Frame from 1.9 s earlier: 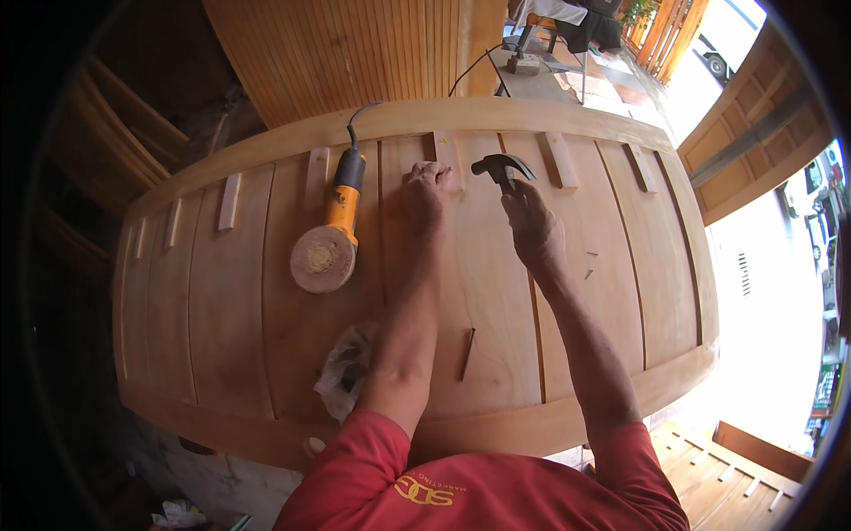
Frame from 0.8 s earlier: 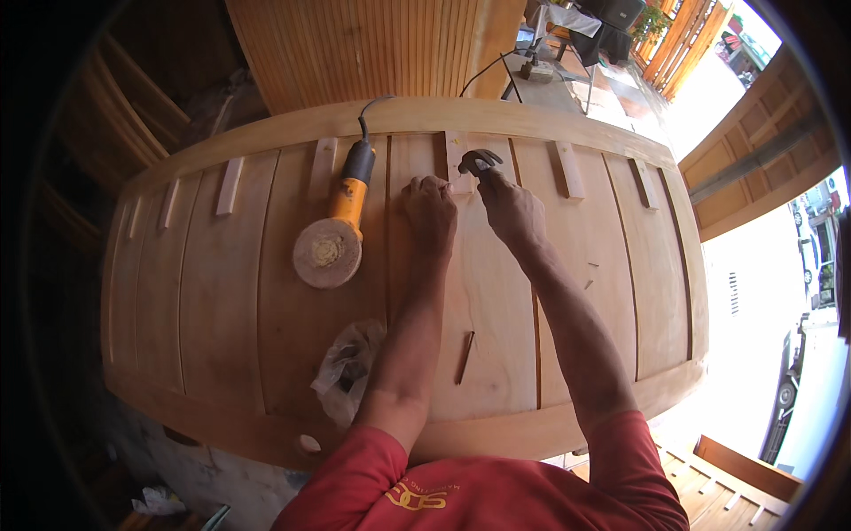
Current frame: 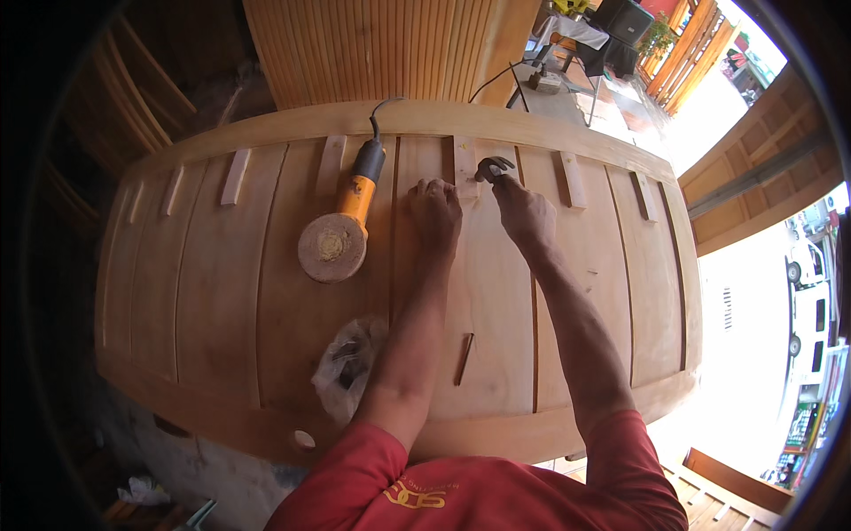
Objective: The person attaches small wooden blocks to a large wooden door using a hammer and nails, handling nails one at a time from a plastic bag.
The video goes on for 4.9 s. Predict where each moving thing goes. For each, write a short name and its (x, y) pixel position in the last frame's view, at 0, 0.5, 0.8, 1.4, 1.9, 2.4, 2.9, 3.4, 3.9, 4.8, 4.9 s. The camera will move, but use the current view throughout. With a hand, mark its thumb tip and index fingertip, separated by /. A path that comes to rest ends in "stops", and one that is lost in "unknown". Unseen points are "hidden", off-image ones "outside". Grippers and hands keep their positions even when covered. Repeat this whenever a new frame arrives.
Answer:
claw hammer: (493, 169) (505, 133) (489, 145) (479, 164) (476, 163) (595, 292) (632, 372) (631, 366) stops
clear plastic bag of nails: (346, 368) (346, 368) (346, 368) (346, 368) (346, 368) (346, 368) (346, 368) (346, 368) (346, 368) (371, 349) (396, 352)
left hand: (451, 190)/(448, 192) (445, 190)/(443, 192) (446, 190)/(445, 191) (449, 188)/(445, 192) (445, 191)/(444, 193) (438, 184)/(436, 187) (449, 207)/(442, 202) (577, 272)/(575, 266) (573, 294)/(569, 290) (425, 305)/(426, 308) (451, 303)/(452, 306)
right hand: (496, 186)/(499, 176) (504, 169)/(512, 148) (493, 175)/(500, 157) (485, 186)/(496, 184) (478, 187)/(491, 190) (571, 319)/(581, 325) (605, 381)/(607, 388) (606, 377)/(608, 383) stops

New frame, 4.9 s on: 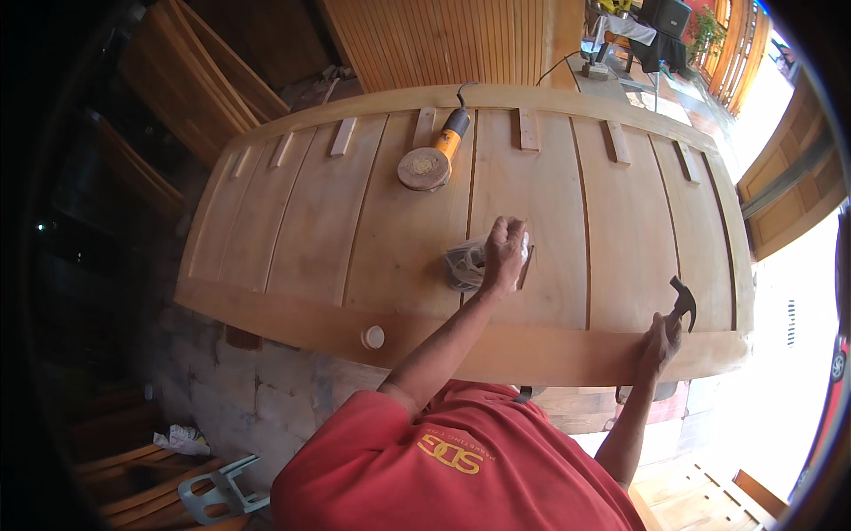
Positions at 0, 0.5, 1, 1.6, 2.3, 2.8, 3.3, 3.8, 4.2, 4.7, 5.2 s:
claw hammer: (682, 303) (684, 305) (686, 311) (687, 308) (687, 314) (684, 313) (659, 339) (660, 325) stops
orange angle grinder: (440, 149) (440, 149) (450, 153) (514, 158) (521, 156) stops
clear plastic bag of nails: (473, 264) (509, 268) stops
left hand: (521, 223)/(522, 229) (418, 136)/(417, 142) (462, 143)/(459, 146) (527, 148)/(524, 151) (440, 202)/(435, 202) (420, 198)/(423, 194) (429, 204)/(432, 204) (423, 203)/(426, 207) (351, 199)/(351, 201) stops
right hand: (661, 315)/(663, 319) (664, 319)/(665, 325) (666, 322)/(668, 329) (668, 322)/(668, 327) (665, 322)/(665, 328) (660, 318)/(660, 327) (632, 333)/(631, 342) (639, 329)/(638, 340) (635, 327)/(634, 338) stops

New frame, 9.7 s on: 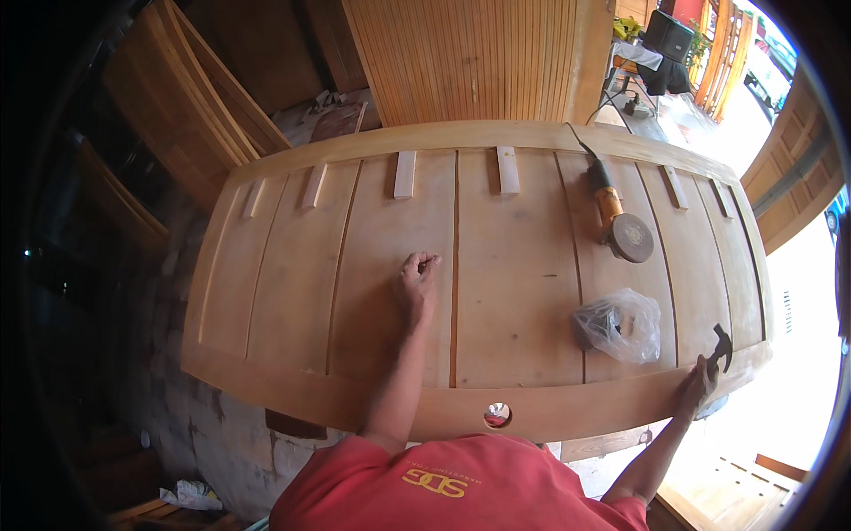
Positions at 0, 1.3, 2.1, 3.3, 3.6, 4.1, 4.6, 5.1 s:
claw hammer: (721, 348) (592, 360) (592, 357) (528, 159) (538, 159) (523, 146) (525, 164) (529, 145)
left hand: (436, 258)/(432, 260) (505, 176)/(501, 176) (507, 176)/(502, 176) (511, 183)/(506, 181) (503, 186)/(498, 183) (501, 188)/(496, 189) (503, 183)/(499, 177) (488, 183)/(483, 171)
right hand: (704, 356)/(704, 364) (572, 379)/(585, 385) (570, 375)/(584, 380) (529, 181)/(537, 181) (533, 179)/(542, 179) (526, 169)/(534, 162) (530, 183)/(538, 176) (529, 170)/(534, 166)

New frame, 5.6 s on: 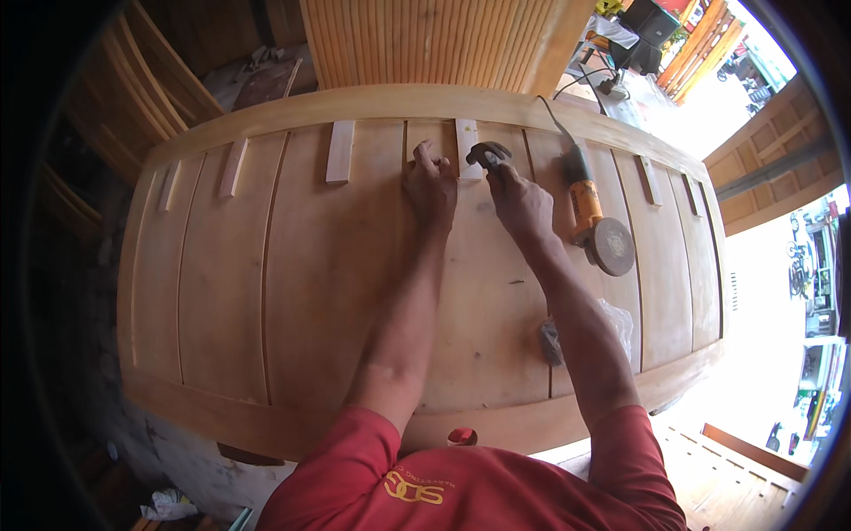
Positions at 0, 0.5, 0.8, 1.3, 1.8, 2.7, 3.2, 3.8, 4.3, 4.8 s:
claw hammer: (488, 157) (490, 128) (491, 136) (492, 165) (598, 388) (608, 384) stops
clear plastic bag of nails: (609, 331) (609, 331) (609, 331) (609, 331) (609, 331) (612, 349) (601, 338) (586, 330) (591, 331) (579, 319)
left hand: (442, 160)/(430, 144) (431, 157)/(412, 141) (434, 157)/(414, 141) (429, 156)/(412, 138) (451, 188)/(446, 183) (582, 330)/(583, 326) (582, 325)/(582, 324) (561, 313)/(566, 306) (582, 323)/(586, 315) (552, 317)/(561, 309)
right hand: (493, 173)/(505, 169) (490, 161)/(498, 145) (492, 165)/(500, 154) (499, 193)/(509, 186) (574, 402)/(577, 406) (583, 399)/(583, 399) (583, 398)/(584, 396) stops

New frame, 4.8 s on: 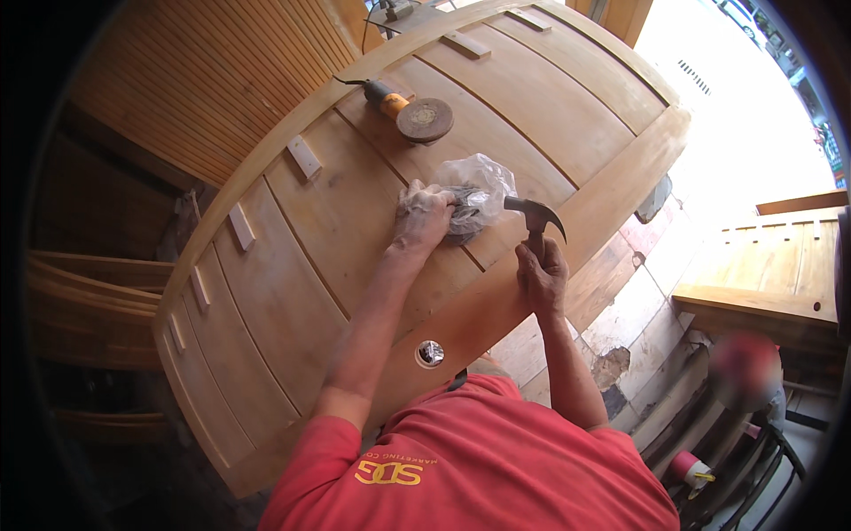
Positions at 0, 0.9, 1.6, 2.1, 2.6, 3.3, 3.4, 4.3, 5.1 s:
claw hammer: (536, 219) (532, 218) (532, 218) (529, 216) (533, 214) (503, 244) (502, 239) (487, 237) (482, 237)
left hand: (448, 208)/(451, 197) (462, 193)/(467, 185) (450, 196)/(445, 197) (385, 217)/(382, 219) (291, 285)/(293, 285) (280, 302)/(281, 301) (281, 302)/(280, 301) (279, 293)/(280, 292) (279, 293)/(281, 293)
right hand: (521, 247)/(525, 246) (519, 247)/(521, 245) (517, 248)/(520, 243) (520, 245)/(524, 242) (526, 241)/(529, 244) (494, 273)/(497, 270) (495, 272)/(497, 269) (481, 267)/(486, 264) (475, 267)/(481, 264)

